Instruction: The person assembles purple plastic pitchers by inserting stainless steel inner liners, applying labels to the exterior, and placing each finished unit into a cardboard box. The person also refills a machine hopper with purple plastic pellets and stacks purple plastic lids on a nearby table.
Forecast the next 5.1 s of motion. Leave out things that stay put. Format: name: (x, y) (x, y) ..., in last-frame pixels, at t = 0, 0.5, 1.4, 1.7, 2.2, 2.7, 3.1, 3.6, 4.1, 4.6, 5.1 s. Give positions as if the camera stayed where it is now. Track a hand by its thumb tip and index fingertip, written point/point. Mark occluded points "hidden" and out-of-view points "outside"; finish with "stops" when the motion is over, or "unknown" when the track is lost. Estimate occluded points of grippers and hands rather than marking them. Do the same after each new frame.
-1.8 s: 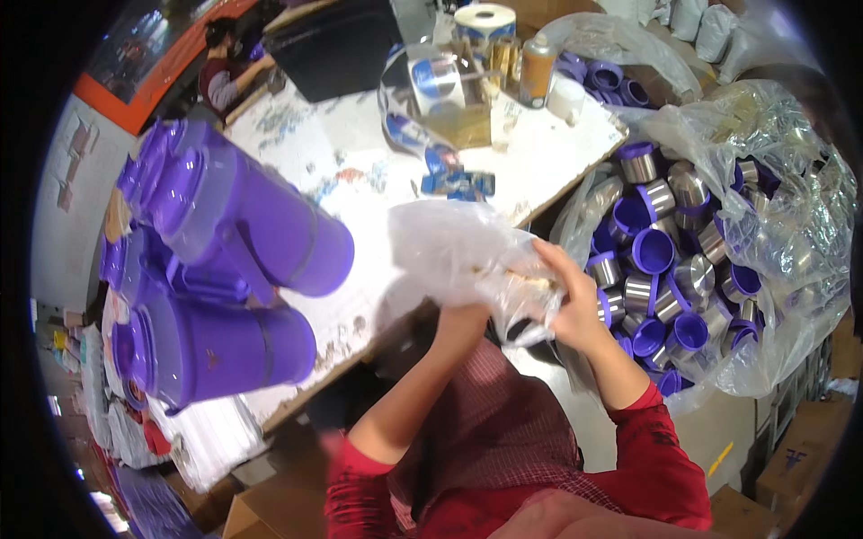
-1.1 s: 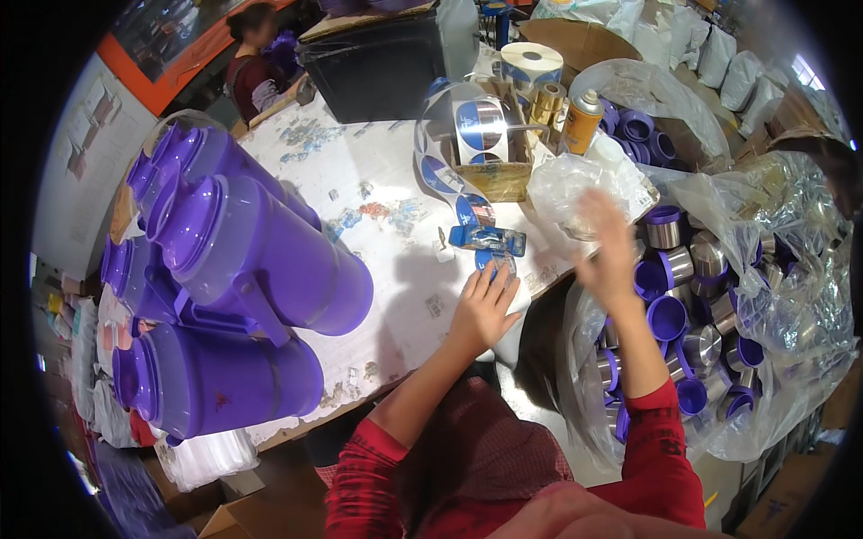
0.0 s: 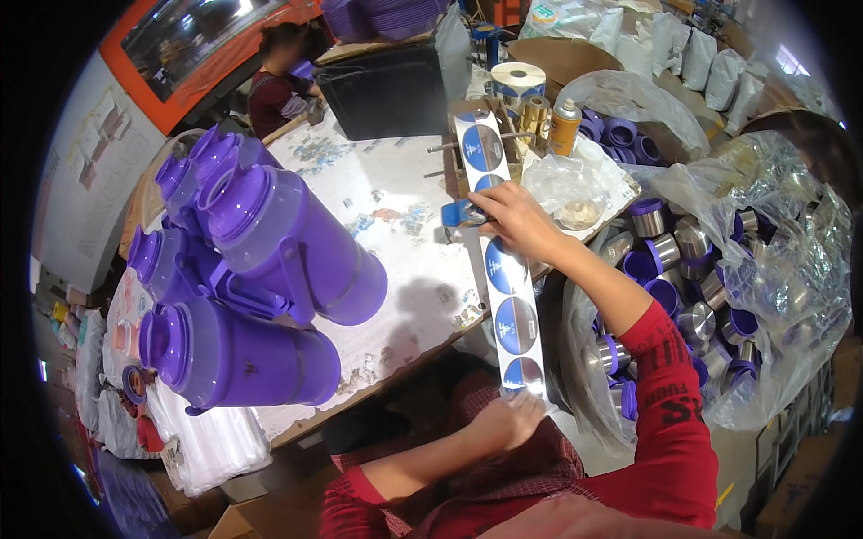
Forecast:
strip of oval labels: (510, 296) (496, 302) (372, 406) (372, 406) (372, 406) (500, 337) (493, 313) (505, 350) (505, 297) stops
blue tape dispenser: (465, 213) (475, 211) (485, 217) stops
open cardboard box: (276, 512) (276, 512) outside outside stops
purple plastic pitcher: (245, 360) (245, 360) (241, 365) (252, 426) (395, 456) (397, 465) (407, 462) (392, 482) stops
oval blue and silver label: hidden hidden hidden hidden hidden (509, 356) (522, 337) (556, 417) (459, 512) (454, 500) (454, 499)
left hand: (533, 419)/(536, 403) (541, 406)/(548, 376) (307, 527)/(304, 528) (250, 514)/(207, 491) (291, 390)/(297, 385) (337, 441)/(314, 421) (352, 436)/(330, 417) (392, 516)/(378, 507) (450, 523)/(407, 497) (443, 513)/(401, 493) (423, 508)/(389, 495)
right hand: (491, 228)/(476, 194) (493, 220)/(481, 202) (191, 363)/(152, 344) (197, 448)/(189, 440) (528, 308)/(531, 300) (521, 353)/(520, 341) (530, 330)/(525, 323) (564, 431)/(563, 431) (475, 508)/(473, 483) (469, 494)/(469, 468) (477, 474)/(478, 455)

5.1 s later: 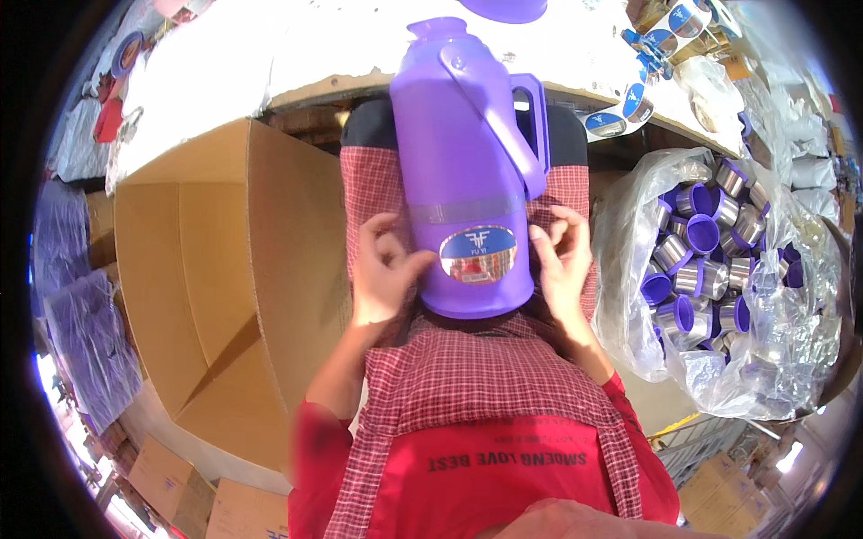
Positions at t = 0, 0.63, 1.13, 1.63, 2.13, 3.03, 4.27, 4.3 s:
purple plastic pitcher: (465, 168) (466, 170) (537, 161) (414, 98) (447, 107) (483, 160) (458, 177) (458, 177)
oval blue and silver label: (477, 255) (437, 268) hidden hidden hidden hidden hidden hidden
steel cap with purple rim: hidden (713, 278) (712, 144) outside (448, 17) (479, 56) (450, 60) (450, 60)
clear plastic sleeve bag: hidden hidden hidden hidden hidden (252, 41) (437, 19) (431, 23)
left hand: (422, 253)/(389, 217) (412, 12)/(425, 17) (475, 26)/(491, 4) (376, 10)/outside (429, 30)/(433, 7) (285, 26)/(285, 31) (350, 39)/(367, 48) (346, 52)/(359, 66)
right hand: (528, 235)/(547, 213) (687, 269)/(697, 271) (696, 115)/(682, 97) outside (494, 10)/(479, 2) (508, 43)/(493, 43) (564, 32)/(562, 41) (571, 49)/(567, 61)

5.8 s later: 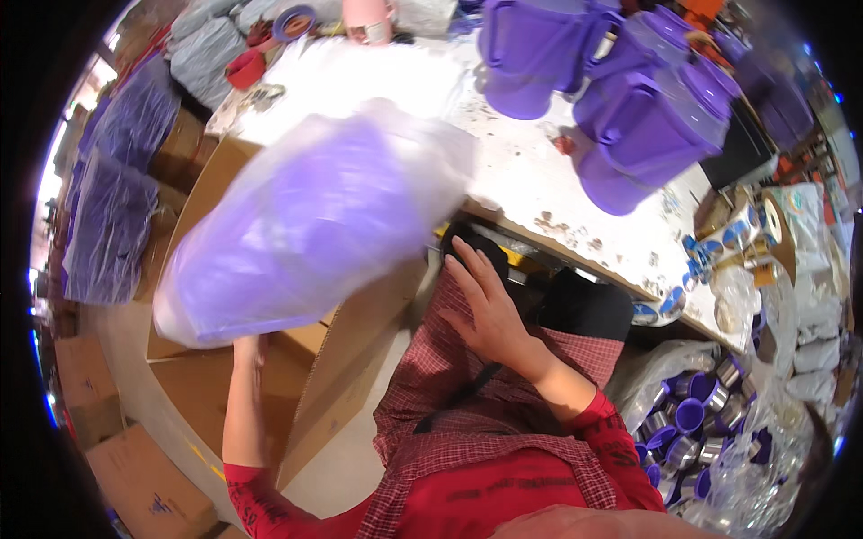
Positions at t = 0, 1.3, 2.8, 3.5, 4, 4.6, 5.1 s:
purple plastic pitcher: (654, 135) (658, 210) (505, 302) (536, 314) (536, 314) (501, 301) (521, 325)
oval blue and silver label: hidden hidden (650, 327) (521, 394) (517, 386) (472, 362) hidden
left hand: (256, 299)/(256, 291) (347, 184)/(353, 172) (556, 183)/(542, 182) (502, 403)/(495, 355) (497, 388)/(485, 347) (554, 168)/(538, 154) (556, 203)/(557, 206)
right hand: (455, 315)/(458, 264) (760, 217)/(762, 202) (653, 333)/(657, 335) (542, 397)/(567, 384) (537, 390)/(561, 376) (563, 411)/(592, 378) (674, 439)/(695, 431)

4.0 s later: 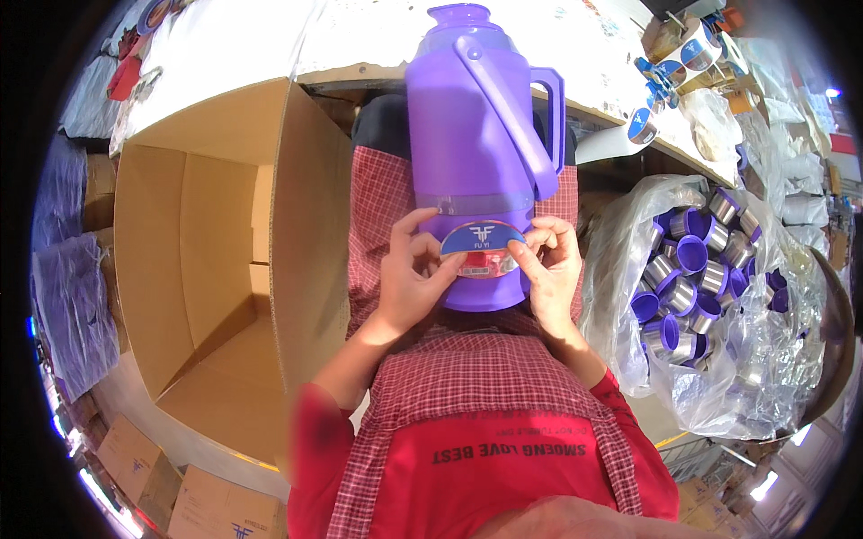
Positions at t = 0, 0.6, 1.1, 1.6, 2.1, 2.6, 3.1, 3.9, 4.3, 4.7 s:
purple plastic pitcher: (475, 155) (440, 163) (468, 178) (446, 175) (498, 171) (504, 140) (498, 158) (487, 190) (476, 177) (476, 177)
oval blue and silver label: (483, 249) (427, 239) hidden hidden hidden hidden hidden hidden hidden hidden
steel cap with purple rim: hidden hidden hidden (679, 296) (584, 6) (518, 11) (514, 22) (494, 52) (506, 17) (506, 17)
clear plastic sleeve bag: hidden hidden hidden hidden hidden hidden hidden (356, 0) outside (636, 7)
left hand: (460, 258)/(430, 213) (449, 0)/outside (461, 31)/(469, 41) (417, 30)/(446, 30) (468, 5)/(476, 3) (489, 24)/(486, 1) (493, 41)/(486, 17) (390, 21)/(398, 30) (384, 55)/(386, 74) (397, 248)/(394, 235)
right hand: (509, 248)/(532, 224) (552, 269)/(574, 223) (682, 286)/(704, 276) (640, 290)/(675, 287) (595, 57)/(610, 17) (549, 17)/(534, 3) (541, 32)/(536, 24) (504, 54)/(484, 60) (592, 113)/(580, 133) (589, 214)/(592, 215)

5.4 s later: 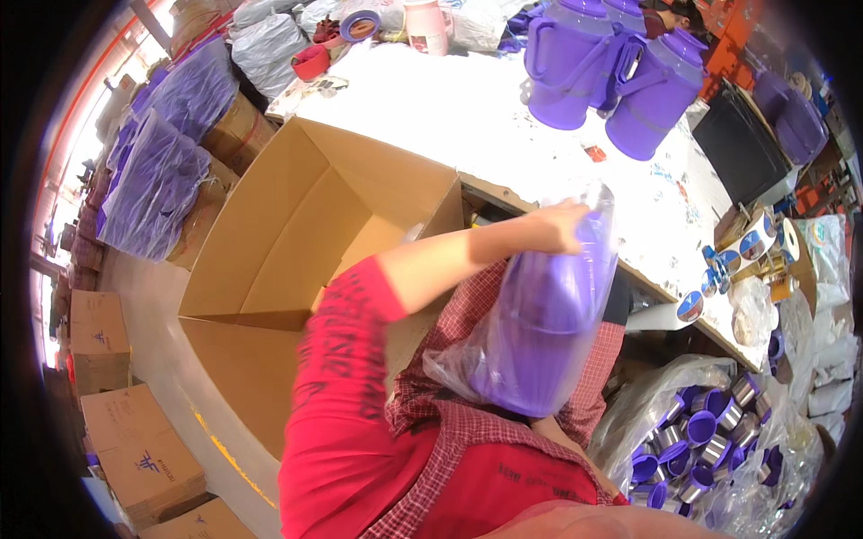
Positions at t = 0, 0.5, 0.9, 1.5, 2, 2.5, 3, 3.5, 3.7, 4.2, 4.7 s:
purple plastic pitcher: (546, 317) (299, 238) (383, 245) (388, 238) hidden hidden hidden hidden hidden hidden hidden
purple plastic pitcher: (566, 65) (566, 65) (566, 65) (570, 62) (579, 290) (563, 295) (555, 297) stops
oval blue and silver label: hidden hidden hidden hidden (722, 297) (686, 300) (687, 306) (551, 370) (544, 363) (541, 357) (534, 360)
steel cap with purple rim: (349, 293) (230, 338) (359, 228) (381, 219) stops
clear plastic sleeve bag: (537, 321) (291, 228) (371, 226) (383, 220) stops
left hand: (582, 248)/(589, 212) (299, 300)/(291, 294) (386, 264)/(380, 269) (380, 266)/(377, 260) (589, 169)/(601, 150) (584, 186)/(568, 176) (508, 209)/(508, 199) (520, 385)/(527, 336) (515, 366)/(512, 323) (512, 359)/(506, 318) (504, 353)/(495, 318)
right hand: (513, 431)/(516, 406) (533, 262)/(537, 220) (588, 263)/(588, 235) (587, 10)/outside (615, 187)/(606, 188) (686, 298)/(696, 295) (697, 300)/(701, 302) (566, 378)/(589, 355) (554, 370)/(582, 351) stops

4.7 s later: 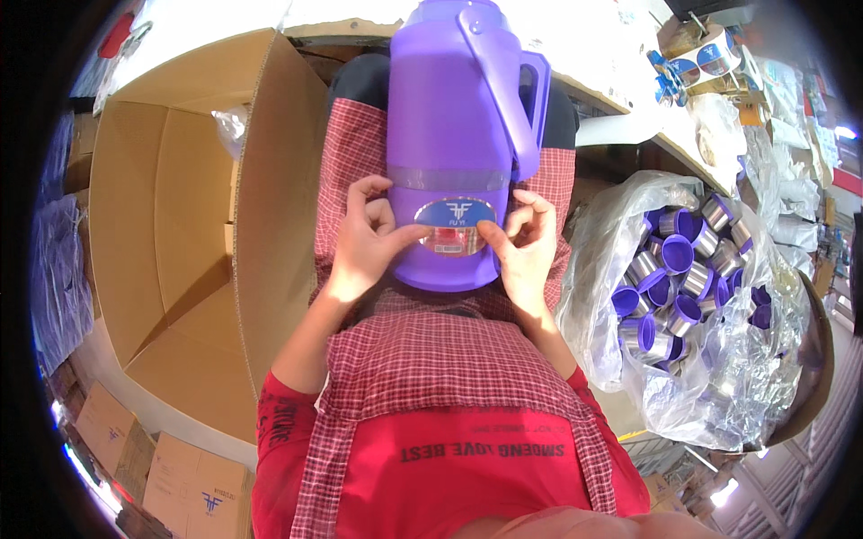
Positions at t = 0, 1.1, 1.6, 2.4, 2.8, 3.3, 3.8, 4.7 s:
purple plastic pitcher: (456, 141) (452, 129) (450, 147) (494, 173) (498, 168) (500, 187) (498, 170) (482, 171)
steel cap with purple rim: hidden hidden (640, 323) (556, 6) (550, 23) (562, 41) (558, 14) (569, 26)
left hand: (415, 224)/(389, 183) outside outside outside (529, 13)/outside (540, 37)/outside (450, 37)/outside (443, 117)/(423, 78)
right hand: (486, 225)/(514, 194) (613, 290)/(638, 289) (630, 316)/(640, 319) outside (614, 14)/outside (619, 30)/(599, 8) (659, 42)/outside (548, 15)/outside

